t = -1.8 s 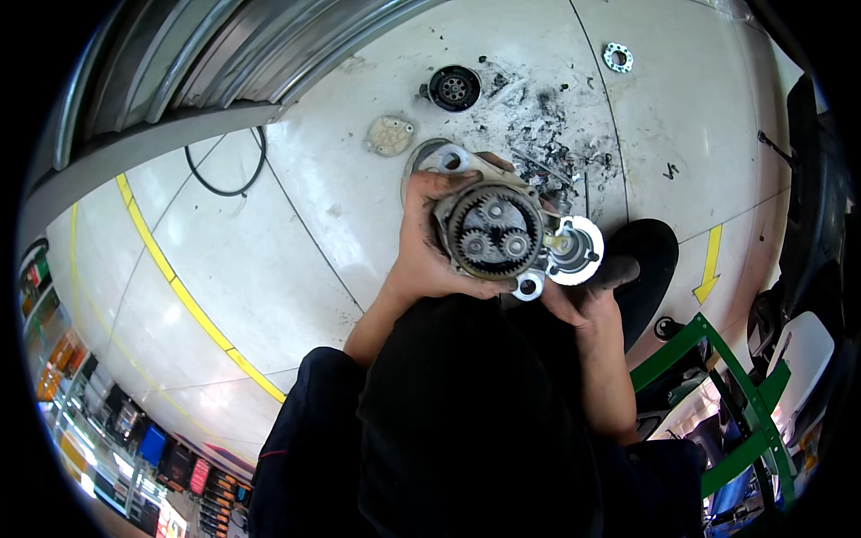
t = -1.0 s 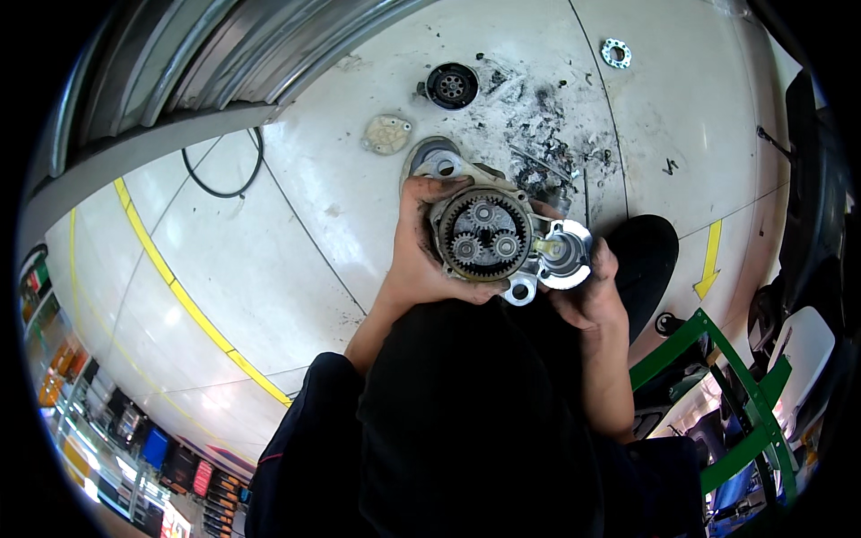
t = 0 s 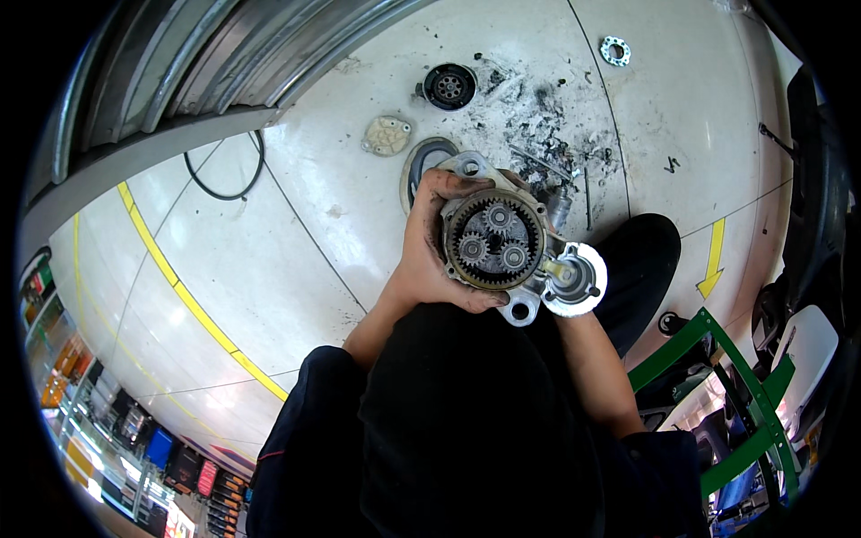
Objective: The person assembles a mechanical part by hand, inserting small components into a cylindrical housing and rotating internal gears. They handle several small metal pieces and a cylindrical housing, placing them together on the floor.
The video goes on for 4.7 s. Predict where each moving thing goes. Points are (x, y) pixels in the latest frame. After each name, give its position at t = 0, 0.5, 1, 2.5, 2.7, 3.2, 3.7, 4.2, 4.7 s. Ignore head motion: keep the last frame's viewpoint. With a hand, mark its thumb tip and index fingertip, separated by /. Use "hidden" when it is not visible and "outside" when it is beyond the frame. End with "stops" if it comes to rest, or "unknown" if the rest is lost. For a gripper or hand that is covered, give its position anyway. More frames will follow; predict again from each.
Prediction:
planetary gear housing: (503, 242) (504, 244) (501, 242) (512, 257) (509, 257) (512, 257) (514, 256) (512, 255) (529, 258)
left hand: (496, 305)/(463, 181) (503, 305)/(460, 187) (510, 302)/(465, 187) (506, 325)/(475, 197) (511, 328)/(480, 198) (505, 322)/(475, 199) (513, 320)/(478, 200) (502, 323)/(473, 198) (520, 323)/(492, 199)
right hand: (480, 255)/(486, 190) (579, 195)/(547, 186) (561, 258)/(553, 244) (565, 214)/(531, 182) (568, 296)/(546, 212) (565, 283)/(547, 225) (564, 272)/(545, 235) (493, 267)/(483, 205) (593, 208)/(524, 197)

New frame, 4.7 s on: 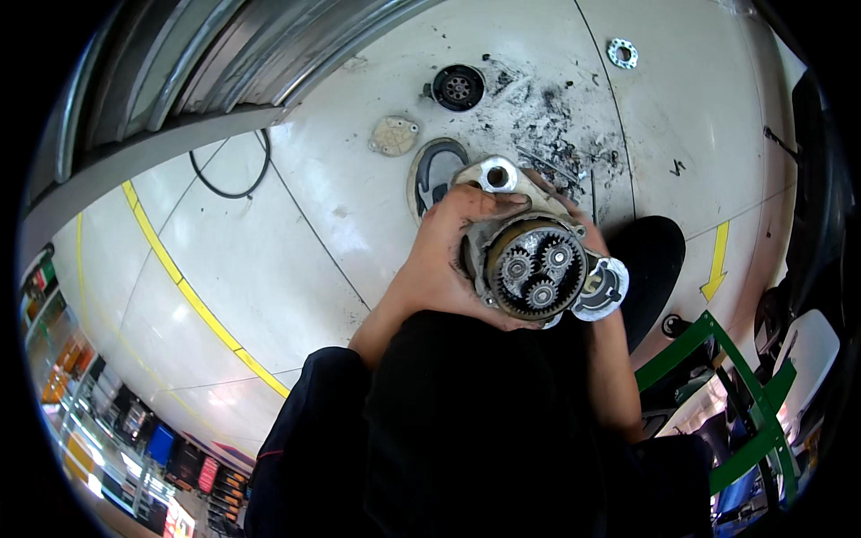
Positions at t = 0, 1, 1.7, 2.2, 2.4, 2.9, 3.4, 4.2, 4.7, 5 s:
planetary gear housing: (534, 261) (527, 238) (519, 244) (516, 249) (506, 259) (482, 243) (441, 224) (520, 191) (495, 232) (489, 234)
left hand: (525, 326)/(498, 202) (531, 293)/(509, 195) (515, 303)/(484, 195) (503, 317)/(481, 194) (489, 323)/(472, 194) (495, 306)/(438, 194) (469, 286)/(382, 165) (521, 237)/(464, 117) (494, 247)/(498, 195) (480, 241)/(485, 192)
right hand: (598, 211)/(529, 199) (564, 256)/(553, 221) (577, 272)/(549, 237) (481, 286)/(484, 202) (463, 277)/(464, 206) (514, 225)/(508, 186) (504, 223)/(467, 192) (549, 230)/(527, 156) (531, 285)/(549, 180) (521, 289)/(537, 185)

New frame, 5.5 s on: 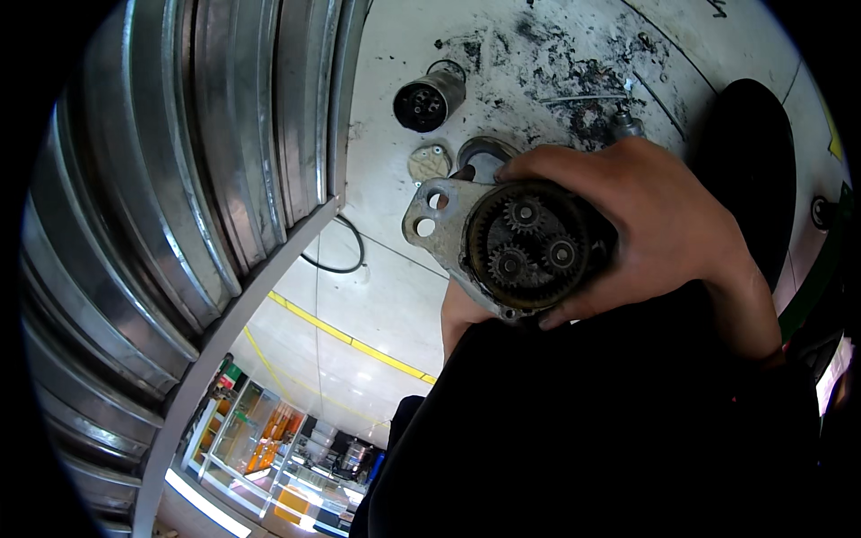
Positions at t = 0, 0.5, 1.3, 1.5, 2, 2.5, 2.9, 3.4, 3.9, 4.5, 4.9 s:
planetary gear housing: (513, 245) (507, 230) (514, 202) (508, 213) (533, 185) (539, 210) (537, 230) (528, 239) (534, 218) (536, 216) (542, 199)
left hand: (504, 243)/(505, 181) (497, 228)/(500, 174) (495, 208)/(503, 162) (496, 200)/(507, 161) (492, 206)/(500, 171) (503, 211)/(504, 173) (498, 216)/(501, 177) (501, 216)/(501, 174) (507, 214)/(504, 169) (512, 210)/(506, 163) (483, 187)/(514, 158)
right hand: (557, 309)/(517, 185) (529, 281)/(523, 168) (530, 269)/(520, 153) (529, 271)/(517, 159) (553, 258)/(535, 122) (559, 283)/(540, 132) (553, 295)/(539, 150) (547, 300)/(533, 154) (551, 281)/(538, 139) (554, 279)/(540, 135) (558, 272)/(544, 129)

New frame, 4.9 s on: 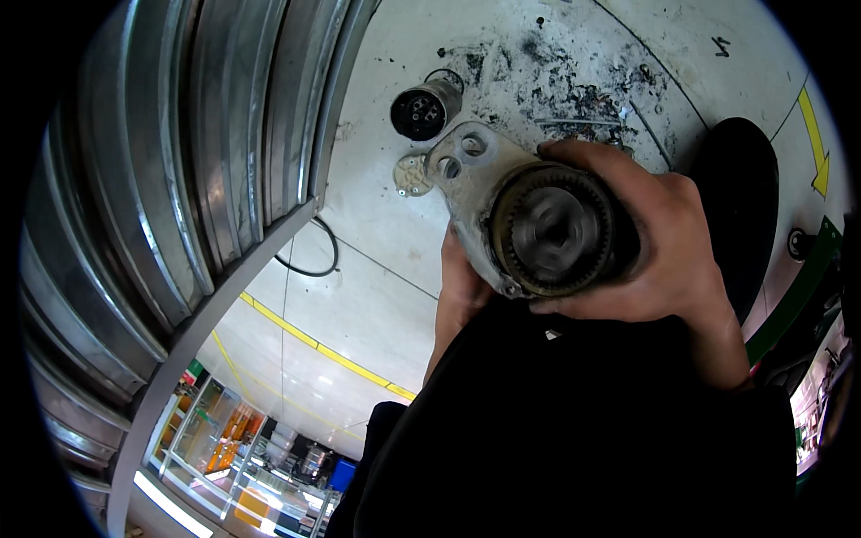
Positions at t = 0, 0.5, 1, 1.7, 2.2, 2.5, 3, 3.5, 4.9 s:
planetary gear housing: (534, 219) (538, 212) (531, 226) (534, 231) (503, 236) (504, 233) (514, 221) (509, 238) (520, 227)
left hand: (472, 202)/(504, 175) (487, 239)/(488, 182) (487, 241)/(490, 187) (466, 239)/(490, 190) (428, 209)/(491, 180) (456, 193)/(507, 170) (457, 187)/(510, 164) (436, 147)/(492, 96) (501, 199)/(527, 176)
right hand: (549, 294)/(551, 154) (552, 289)/(556, 145) (548, 297)/(551, 158) (550, 296)/(554, 156) (524, 295)/(525, 171) (528, 289)/(530, 177) (536, 279)/(536, 159) (530, 302)/(532, 171) (546, 286)/(556, 162)

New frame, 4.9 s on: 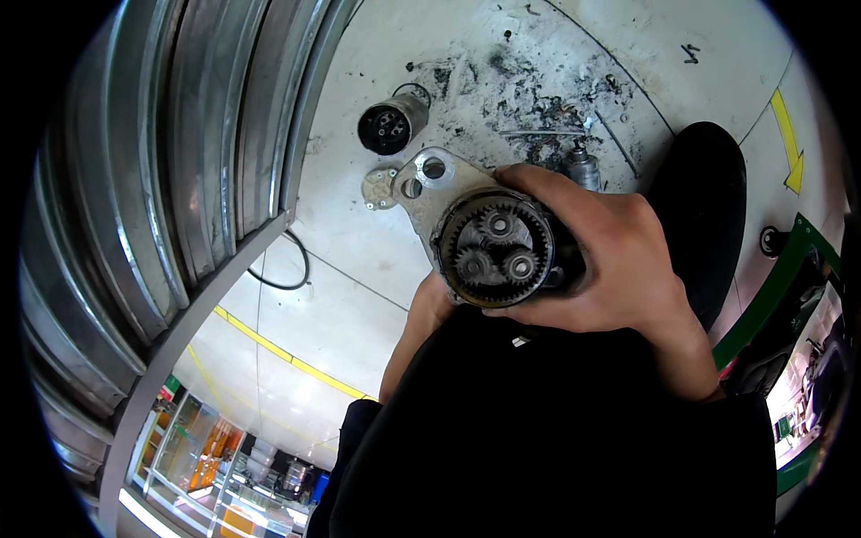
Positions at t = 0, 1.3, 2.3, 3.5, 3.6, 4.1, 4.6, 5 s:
planetary gear housing: (484, 238) (459, 272) (426, 292) (464, 247) (468, 253) (460, 245) (457, 243) (468, 241)
left hand: (467, 211)/(494, 187) (447, 217)/(479, 204) (421, 239)/(451, 224) (427, 253)/(448, 237) (427, 251)/(448, 236) (442, 251)/(440, 235) (423, 241)/(440, 232) (374, 244)/(446, 209)
right hand: (508, 294)/(515, 175) (491, 313)/(486, 216) (458, 340)/(453, 244) (465, 302)/(464, 217) (467, 304)/(468, 218) (459, 296)/(468, 212) (460, 294)/(470, 206) (474, 282)/(488, 212)

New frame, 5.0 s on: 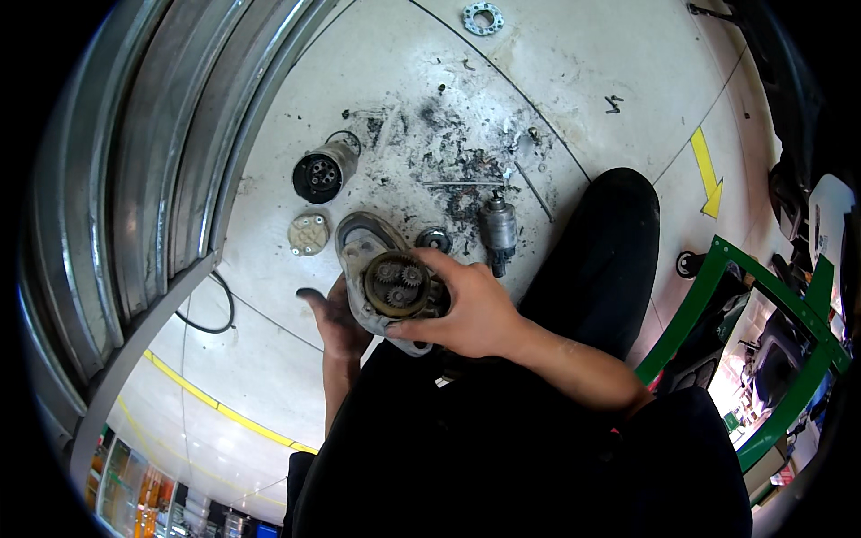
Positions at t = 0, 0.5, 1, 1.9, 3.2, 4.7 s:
planetary gear housing: (389, 289) (341, 289) (333, 282) (334, 274) (349, 260) (355, 261)
cylindrical motor casing: (324, 171) (324, 171) (324, 171) (324, 171) (324, 171) (515, 237)
silver solenoid with black end: (498, 230) (507, 217) (516, 203) (563, 126) stops
long silver bolt: (463, 183) (463, 183) (463, 183) (463, 183) (496, 156) (516, 155)
left hand: (298, 292)/(367, 256) (303, 282)/(357, 266) (334, 274)/(361, 267) (314, 270)/(362, 262) (307, 250)/(369, 246) (314, 248)/(374, 241)
right hand: (397, 329)/(409, 261) (463, 251)/(499, 190) (504, 212)/(531, 196) (630, 190)/(638, 167) (511, 181)/(516, 165) (531, 263)/(536, 206)

